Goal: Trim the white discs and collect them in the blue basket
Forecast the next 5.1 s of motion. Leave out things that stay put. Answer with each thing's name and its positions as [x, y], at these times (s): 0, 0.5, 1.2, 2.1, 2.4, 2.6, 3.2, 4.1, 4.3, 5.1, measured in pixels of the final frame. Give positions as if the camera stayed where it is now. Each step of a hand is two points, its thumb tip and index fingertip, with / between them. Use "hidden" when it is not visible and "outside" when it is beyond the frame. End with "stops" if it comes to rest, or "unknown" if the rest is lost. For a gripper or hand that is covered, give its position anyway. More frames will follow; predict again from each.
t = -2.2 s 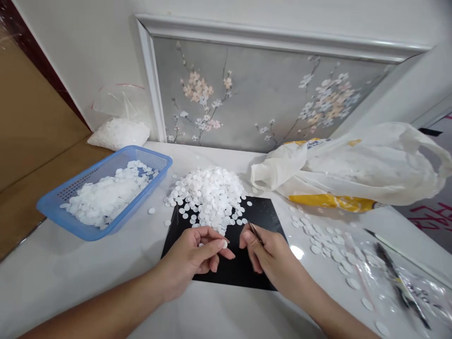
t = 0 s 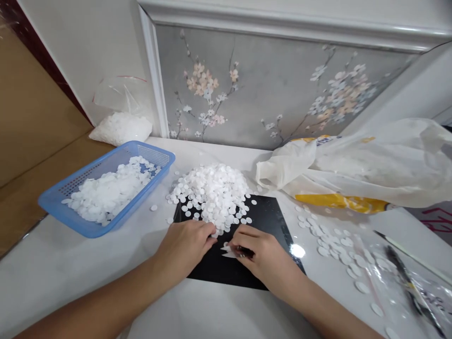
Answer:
small metal thread snips: [242, 250] [245, 239] [249, 229] [245, 230] [244, 234] [257, 229] [243, 235] [242, 228] [231, 236] [249, 240]
small white disc: hidden [235, 244] [236, 239] [232, 243] [230, 248] hidden hidden [223, 238] [223, 237] [225, 243]
left hand: [211, 237]/[212, 240] [210, 237]/[213, 248] [217, 246]/[215, 253] [224, 228]/[226, 240] [229, 236]/[227, 242] [221, 231]/[219, 233] [210, 217]/[199, 240] [227, 235]/[228, 240] [227, 237]/[227, 239] [232, 248]/[229, 247]
right hand: [237, 246]/[235, 257] [240, 239]/[243, 247] [235, 236]/[238, 237] [233, 236]/[237, 250] [231, 235]/[236, 249] [244, 227]/[240, 233] [235, 239]/[236, 242] [245, 234]/[232, 217] [241, 244]/[226, 222] [236, 239]/[232, 231]

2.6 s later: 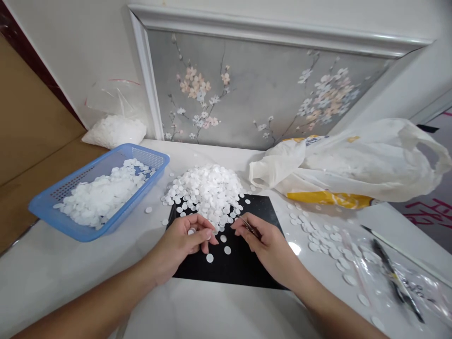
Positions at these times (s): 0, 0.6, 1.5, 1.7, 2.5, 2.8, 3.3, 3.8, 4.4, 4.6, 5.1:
small metal thread snips: [250, 228] [237, 235] [236, 228] [225, 236] [242, 239] [240, 243] [247, 239] [249, 243] [244, 239] stops
small white disc: hidden hidden [217, 239] [217, 238] [219, 243] [221, 245] [223, 250] [221, 244] [213, 230] [211, 233] [224, 240]
left hand: [215, 232]/[213, 234] [204, 218]/[193, 241] [221, 235]/[223, 240] [221, 236]/[221, 239] [225, 248]/[224, 246] [231, 257]/[231, 261] [231, 252]/[220, 249] [223, 240]/[220, 244] [216, 228]/[217, 236] [213, 226]/[218, 232] [215, 231]/[220, 222]
right hand: [238, 227]/[234, 232] [230, 239]/[230, 242] [238, 234]/[226, 217] [235, 244]/[220, 222] [229, 239]/[226, 231] [224, 242]/[229, 254] [232, 238]/[223, 238] [231, 240]/[230, 246] [235, 238]/[230, 243] [232, 241]/[228, 247] [234, 236]/[238, 247]

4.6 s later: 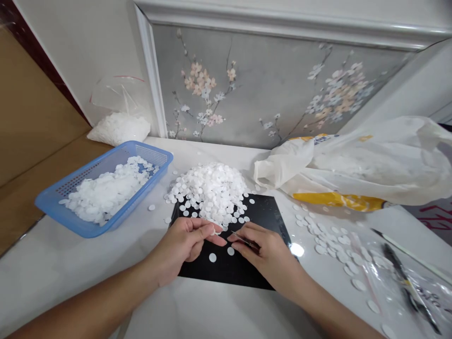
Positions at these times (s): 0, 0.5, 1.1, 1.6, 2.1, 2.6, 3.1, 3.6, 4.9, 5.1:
small metal thread snips: [246, 241] [248, 239] [283, 230] [237, 231] [228, 241] [228, 241] [235, 231] [256, 234] [229, 243] [229, 243]
small white disc: [215, 232] [227, 240] hidden hidden hidden hidden hidden hidden hidden hidden
small white disc: [231, 250] [231, 250] [231, 250] [231, 250] [231, 250] [231, 250] [231, 250] [231, 250] [221, 243] [222, 243]
small white disc: [213, 257] [213, 257] [213, 258] [221, 242] [221, 241] [221, 242] [221, 242] [210, 222] hidden hidden
left hand: [216, 225]/[222, 231] [218, 230]/[224, 221] [215, 255]/[210, 257] [226, 240]/[223, 244] [227, 237]/[224, 240] [228, 239]/[225, 243] [229, 240]/[228, 244] [209, 214]/[212, 226] [225, 242]/[223, 243] [226, 244]/[226, 246]
right hand: [236, 240]/[232, 247] [238, 236]/[242, 247] [268, 226]/[266, 234] [237, 238]/[227, 224] [237, 247]/[221, 231] [237, 248]/[222, 232] [240, 242]/[226, 228] [249, 230]/[244, 238] [237, 249]/[224, 231] [236, 249]/[223, 232]

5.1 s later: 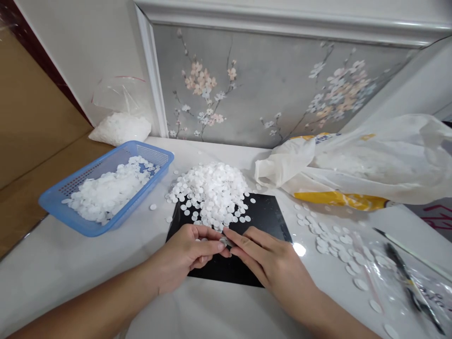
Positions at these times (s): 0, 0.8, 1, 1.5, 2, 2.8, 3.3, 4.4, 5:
small metal thread snips: [230, 242] [231, 242] [230, 241] [229, 242] [244, 220] [258, 279] [244, 270] [258, 226] [250, 244]
left hand: [227, 243]/[227, 245] [227, 246]/[227, 247] [228, 244]/[226, 245] [227, 245]/[227, 247] [223, 237]/[226, 239] [196, 199]/[201, 206] [197, 205]/[205, 212] [208, 231]/[208, 236] [213, 236]/[208, 245]
right hand: [236, 248]/[224, 231] [239, 248]/[225, 232] [239, 246]/[226, 234] [238, 248]/[225, 233] [251, 225]/[242, 215] [275, 271]/[253, 243] [268, 259]/[245, 233] [246, 224]/[243, 228] [238, 245]/[241, 252]

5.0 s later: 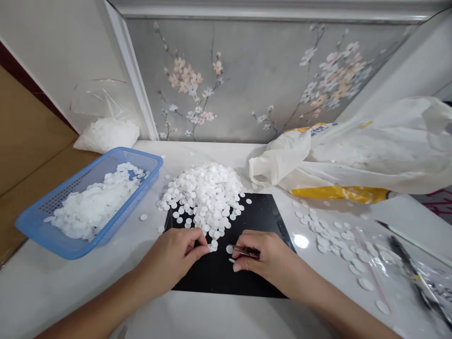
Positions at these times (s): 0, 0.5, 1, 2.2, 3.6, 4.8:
small metal thread snips: [246, 252] [225, 239] [235, 249] [219, 250] stops
small white disc: [230, 249] [231, 254] hidden [214, 251] [214, 255] [210, 251]
left hand: [207, 246]/[203, 256] [206, 245]/[210, 244] [223, 261]/[221, 266] [216, 248]/[217, 258] [217, 253]/[218, 259] [216, 250]/[210, 249]
right hand: [234, 254]/[238, 261] [233, 236]/[225, 241] [223, 255]/[228, 264] [230, 258]/[214, 235] stops

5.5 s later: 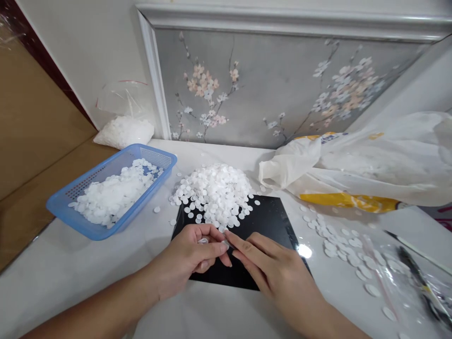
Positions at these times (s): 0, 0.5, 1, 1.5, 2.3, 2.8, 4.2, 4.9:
small metal thread snips: [232, 245] [231, 244] [291, 211] [253, 248] [250, 244] [263, 246] [255, 250] [247, 240]
small white disc: hidden hidden hidden hidden hidden [242, 260] [229, 253] [242, 261]
left hand: [232, 243]/[226, 246] [231, 243]/[225, 247] [217, 223]/[218, 237] [220, 230]/[220, 236] [214, 255]/[212, 246] [221, 249]/[220, 257] [225, 231]/[221, 246] [233, 241]/[230, 249]
right hand: [241, 252]/[225, 233] [242, 252]/[225, 234] [280, 209]/[282, 209] [245, 248]/[241, 254] [245, 249]/[246, 253] [245, 247]/[242, 250] [233, 248]/[241, 270] [244, 243]/[232, 235]

